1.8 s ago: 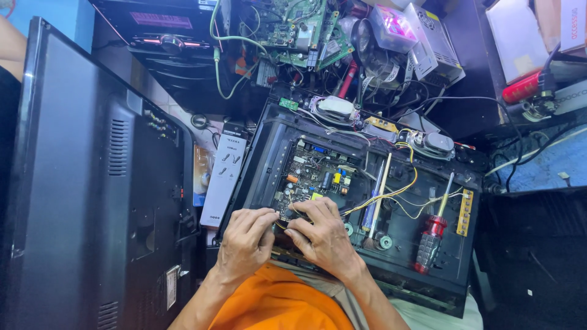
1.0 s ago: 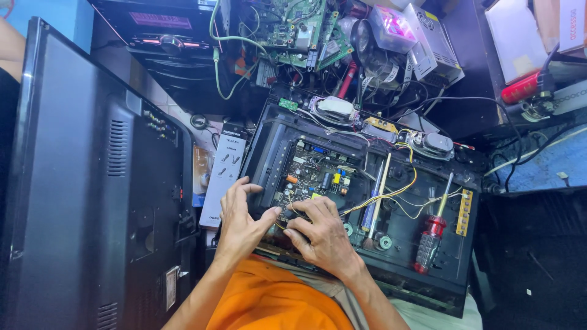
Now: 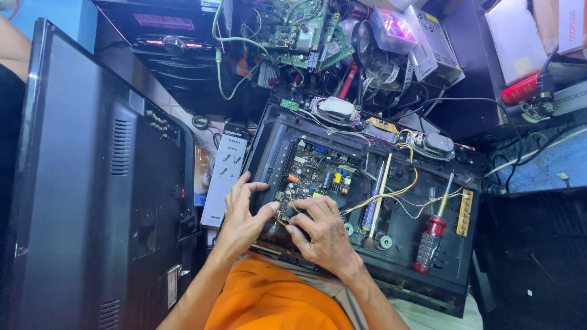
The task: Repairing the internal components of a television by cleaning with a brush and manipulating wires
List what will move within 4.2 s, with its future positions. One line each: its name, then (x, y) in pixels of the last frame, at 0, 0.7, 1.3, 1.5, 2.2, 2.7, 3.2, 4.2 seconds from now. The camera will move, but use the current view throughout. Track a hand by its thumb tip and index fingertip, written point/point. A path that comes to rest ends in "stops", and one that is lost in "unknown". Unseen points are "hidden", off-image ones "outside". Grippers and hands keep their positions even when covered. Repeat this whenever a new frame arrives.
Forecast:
left hand: (274, 206)/(267, 189) (272, 221)/(268, 191) (272, 214)/(267, 188) (276, 210)/(269, 188) (277, 206)/(271, 190) (277, 207)/(271, 192) (277, 206)/(274, 192) (273, 221)/(258, 189)
right hand: (288, 225)/(295, 225) (289, 225)/(295, 225) (287, 226)/(295, 225) (288, 225)/(295, 226) (288, 225)/(295, 224) (288, 225)/(292, 222) (285, 226)/(286, 213) (284, 213)/(288, 210)

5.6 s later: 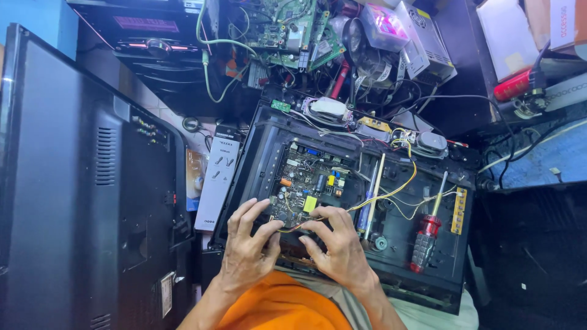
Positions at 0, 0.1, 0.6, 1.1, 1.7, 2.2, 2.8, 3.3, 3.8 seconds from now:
yellow, red and black wire bundle: (373, 199) (374, 200) (377, 201) (376, 202) (379, 196) (367, 193) (364, 191) (364, 208) (362, 227)
thin white cable with connector: (398, 208) (398, 209) (398, 212) (399, 211) (398, 204) (373, 196) (368, 196) (361, 209) (354, 231)
left hand: (275, 233)/(279, 222) (275, 234)/(281, 225) (273, 239)/(277, 231) (272, 221)/(274, 217) (273, 216)/(280, 210) (267, 212)/(270, 204) (263, 210)/(267, 204) (266, 211)/(269, 204) (272, 212)/(274, 204)
right hand: (302, 236)/(305, 226) (305, 233)/(308, 224) (339, 223)/(333, 214) (324, 228)/(323, 221) (346, 219)/(344, 204) (390, 202)/(404, 180) (385, 197)/(391, 177) (390, 194)/(389, 180) (374, 200)/(374, 188)

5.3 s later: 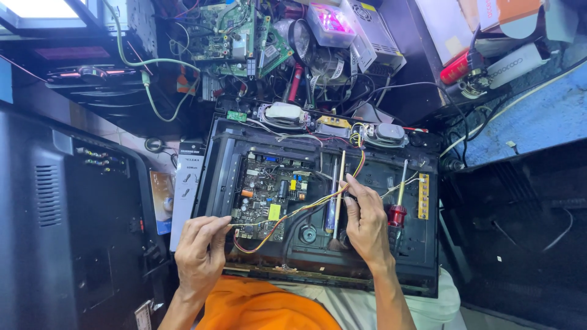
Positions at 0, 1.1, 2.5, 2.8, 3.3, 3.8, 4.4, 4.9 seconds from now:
yellow, red and black wire bundle: (326, 198) (326, 201) (338, 188) (334, 188) stops
thin white cable with connector: (316, 204) (320, 209) (393, 192) (390, 193) (394, 191) (392, 191) (377, 195) (373, 195)
wooden-handled brush: (338, 200) (338, 200) (338, 200) (338, 200) (338, 200) (338, 200) (351, 188) (348, 202)
left hand: (227, 227)/(228, 218) (270, 228)/(266, 218) (320, 211)/(338, 194) (325, 209)/(332, 200) (325, 203)/(325, 201) (325, 205)/(330, 202) (321, 209)/(332, 199) (321, 210)/(334, 198)
right hand: (348, 199)/(348, 175) (336, 202)/(337, 188) (335, 201)/(338, 193) (336, 199)/(337, 188) (350, 202)/(351, 190) (354, 209)/(345, 201) (329, 215)/(342, 216) (335, 230)/(345, 232)

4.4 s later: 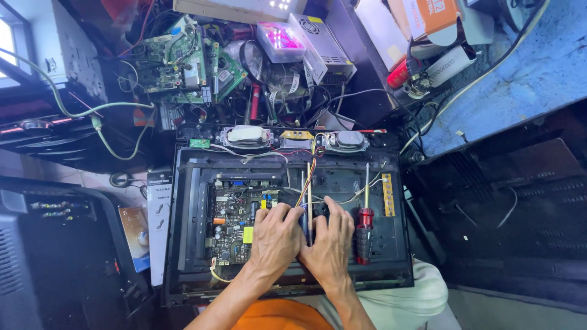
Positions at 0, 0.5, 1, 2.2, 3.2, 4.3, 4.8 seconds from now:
yellow, red and black wire bundle: (301, 199) (302, 199) (302, 197) (304, 202) (294, 223) (280, 236) (273, 240)
thin white cable with connector: (344, 202) (340, 202) (342, 204) (345, 202) (345, 204) (341, 207) (316, 202)
wooden-handled brush: (310, 209) (312, 219) (333, 240) (329, 197) (334, 208) stops
thin blue screwdriver: (305, 217) (308, 228) (338, 259) (334, 194) (340, 212) stops
left hand: (294, 223)/(303, 211) (294, 223)/(305, 210) (291, 217)/(303, 206) (293, 223)/(299, 214) (203, 259)/(216, 244) (216, 278)/(218, 268) (209, 277)/(212, 269)
right hand: (302, 227)/(314, 226) (309, 242)/(319, 241) (341, 264)/(347, 263) (314, 225)/(320, 203) (302, 220)/(293, 202) (277, 242)/(275, 235) (278, 234)/(277, 232)

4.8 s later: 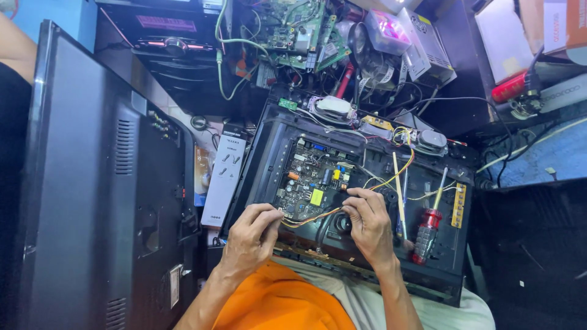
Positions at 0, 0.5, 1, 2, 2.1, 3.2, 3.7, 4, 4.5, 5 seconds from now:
yellow, red and black wire bundle: (339, 209) (343, 208) (347, 204) (343, 206) (342, 206) (340, 210) (342, 211) (345, 209) (386, 191) (386, 191)
thin white cable with connector: (389, 187) (387, 185) (387, 185) (384, 184) (384, 184) (383, 184) (384, 184) (385, 185) (376, 180) (378, 180)
left hand: (276, 221)/(282, 214) (286, 215)/(294, 213) (311, 214)/(316, 211) (303, 207)/(310, 204) (305, 209)/(312, 205) (280, 218)/(290, 216) (289, 226)/(296, 218) (303, 227)/(307, 216) (302, 215)/(304, 218) (319, 222)/(319, 226)
right hand: (346, 204)/(345, 203) (351, 203)/(344, 197) (348, 203)/(344, 196) (341, 207)/(340, 199) (340, 208)/(340, 199) (340, 209)/(339, 201) (340, 209)/(340, 201) (339, 211)/(340, 201) (313, 222)/(312, 205) (328, 225)/(326, 217)

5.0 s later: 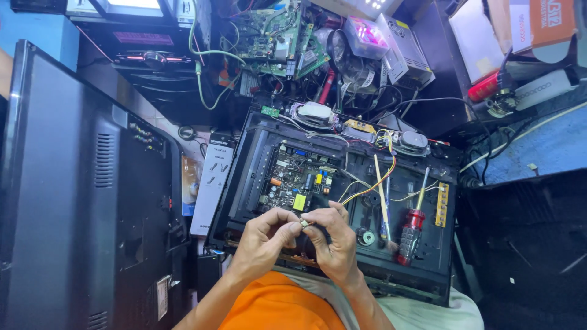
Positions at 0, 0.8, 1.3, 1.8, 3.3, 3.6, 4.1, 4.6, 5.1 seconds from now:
left hand: (299, 225)/(299, 230) (309, 227)/(313, 228) (303, 225)/(311, 228) (304, 213)/(305, 218) (327, 224)/(329, 219) (326, 223)/(328, 217) (327, 223)/(327, 221) (323, 220)/(326, 223) (318, 222)/(325, 217)
right hand: (307, 228)/(305, 220) (313, 233)/(314, 227) (306, 233)/(307, 226) (314, 219)/(315, 209) (336, 213)/(331, 210) (336, 214)/(329, 209) (336, 215)/(331, 209) (333, 216)/(328, 210) (337, 218)/(333, 214)

